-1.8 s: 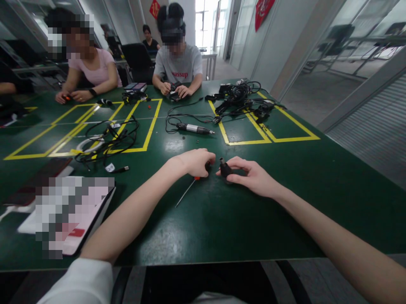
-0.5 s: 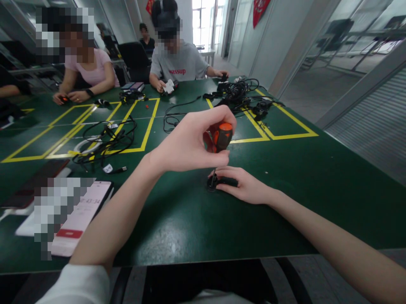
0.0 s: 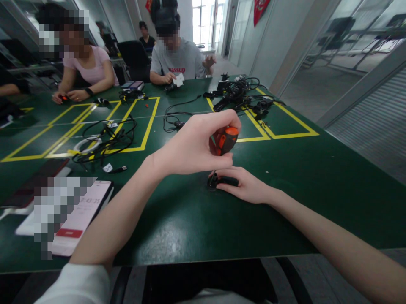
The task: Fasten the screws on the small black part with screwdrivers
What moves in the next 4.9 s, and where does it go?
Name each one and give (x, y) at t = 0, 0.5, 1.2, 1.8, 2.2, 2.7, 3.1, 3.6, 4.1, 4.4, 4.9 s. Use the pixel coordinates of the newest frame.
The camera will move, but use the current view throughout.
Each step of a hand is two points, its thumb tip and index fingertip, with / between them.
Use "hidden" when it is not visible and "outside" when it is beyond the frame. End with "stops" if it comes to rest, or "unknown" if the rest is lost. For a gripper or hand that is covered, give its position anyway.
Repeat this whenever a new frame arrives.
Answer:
orange and black screwdriver: (221, 144) (222, 146) (221, 146) (222, 154) (218, 154) (219, 155) (218, 158) (220, 159) (221, 160) (220, 163) (214, 160)
small black part: (215, 181) (215, 180) (215, 181) (216, 183) (215, 182) (214, 182) (214, 184) (215, 185) (214, 187) (231, 182) (214, 181)
left hand: (225, 154)/(229, 144) (225, 156)/(229, 146) (230, 158)/(229, 146) (233, 157)/(226, 156) (227, 145)/(246, 147) (230, 146)/(246, 150) (230, 148)/(244, 153) (231, 150)/(247, 150) (230, 149)/(249, 149) (230, 155)/(249, 150) (224, 137)/(229, 162)
right hand: (215, 186)/(209, 181) (215, 187)/(209, 183) (215, 186)/(209, 181) (217, 188)/(210, 182) (225, 181)/(217, 175) (222, 176)/(220, 179) (224, 179)/(219, 178) (213, 186)/(210, 180) stops

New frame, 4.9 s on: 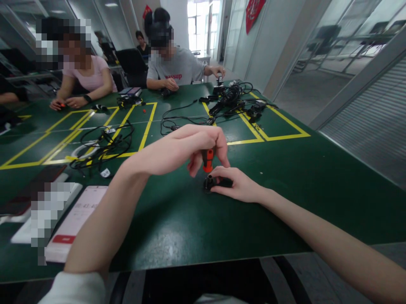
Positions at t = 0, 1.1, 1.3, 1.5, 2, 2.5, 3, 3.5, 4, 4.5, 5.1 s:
left hand: (216, 141)/(222, 164) (217, 144)/(215, 142) (217, 147)/(206, 140) (219, 147)/(209, 139) (236, 136)/(209, 140) (229, 131)/(225, 143) (231, 137)/(204, 134) (219, 158)/(211, 161) (216, 166)/(227, 152) (216, 160)/(233, 149) (212, 154)/(243, 135)
right hand: (209, 190)/(207, 182) (209, 186)/(206, 179) (217, 176)/(210, 170) (215, 177)/(208, 175) (212, 181)/(210, 185) (214, 183)/(204, 174) (209, 187)/(206, 181) stops

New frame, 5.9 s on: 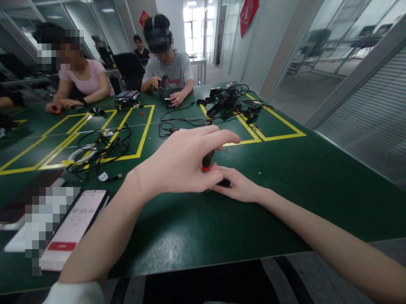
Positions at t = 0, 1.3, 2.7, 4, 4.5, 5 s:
left hand: (214, 162)/(235, 147) (218, 160)/(233, 152) (216, 158)/(234, 148) (218, 159)/(236, 149) (215, 157)/(245, 136) (217, 161)/(244, 147)

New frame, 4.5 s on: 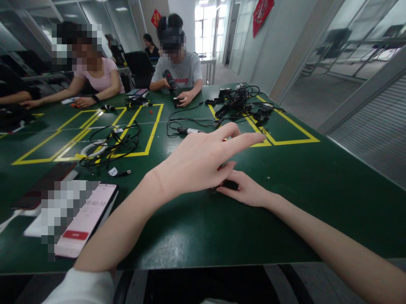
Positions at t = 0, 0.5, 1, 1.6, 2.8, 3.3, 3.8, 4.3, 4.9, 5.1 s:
small black part: (219, 187) (229, 187) (229, 186) (221, 187) (229, 186) (218, 188) (222, 187) (214, 188) (216, 189) (231, 180)
left hand: (225, 158)/(257, 139) (226, 163)/(255, 150) (226, 163)/(249, 150) (222, 161)/(250, 148) (225, 160)/(250, 148) (228, 155)/(249, 146) (226, 159)/(249, 151) (229, 156)/(249, 148) (237, 156)/(252, 154) (233, 158)/(246, 171)
right hand: (216, 188)/(212, 184) (216, 189)/(214, 186) (217, 188)/(213, 185) (216, 188)/(213, 185) (216, 188)/(212, 185) (216, 188)/(212, 184) (216, 188)/(213, 185) (227, 175)/(221, 174) (223, 180)/(216, 182) (223, 180)/(217, 184)

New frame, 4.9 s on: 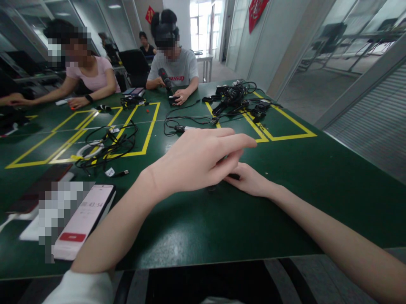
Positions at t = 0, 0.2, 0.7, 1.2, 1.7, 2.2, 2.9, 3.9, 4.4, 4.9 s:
orange and black screwdriver: (219, 162) (218, 159) (218, 163) (218, 159) (214, 158) (211, 158) (214, 158) stops
small black part: (214, 187) (229, 178) (213, 182) (213, 181) (212, 180) (212, 180) (212, 179) (212, 184) stops
left hand: (234, 152)/(250, 150) (230, 155)/(243, 167) (247, 139)/(234, 169) (232, 134)/(236, 141) (232, 136)/(209, 139) (237, 131)/(227, 153) (234, 139)/(223, 148) (221, 151)/(229, 151) (219, 151)/(238, 146) (222, 152)/(238, 146)
right hand: (222, 177)/(215, 180) (222, 177)/(215, 181) (224, 177)/(218, 180) (216, 185)/(209, 178) stops

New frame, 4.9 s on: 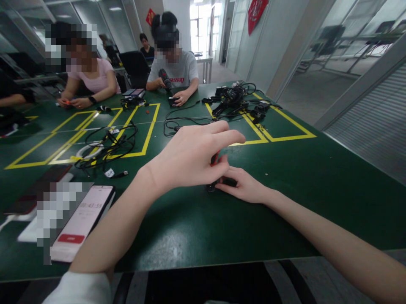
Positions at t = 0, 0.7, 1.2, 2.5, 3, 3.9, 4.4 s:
right hand: (215, 185)/(211, 181) (215, 185)/(211, 181) (215, 185)/(211, 183) (215, 185)/(211, 182) (215, 185)/(210, 182) (215, 185)/(211, 183) (226, 174)/(218, 172)

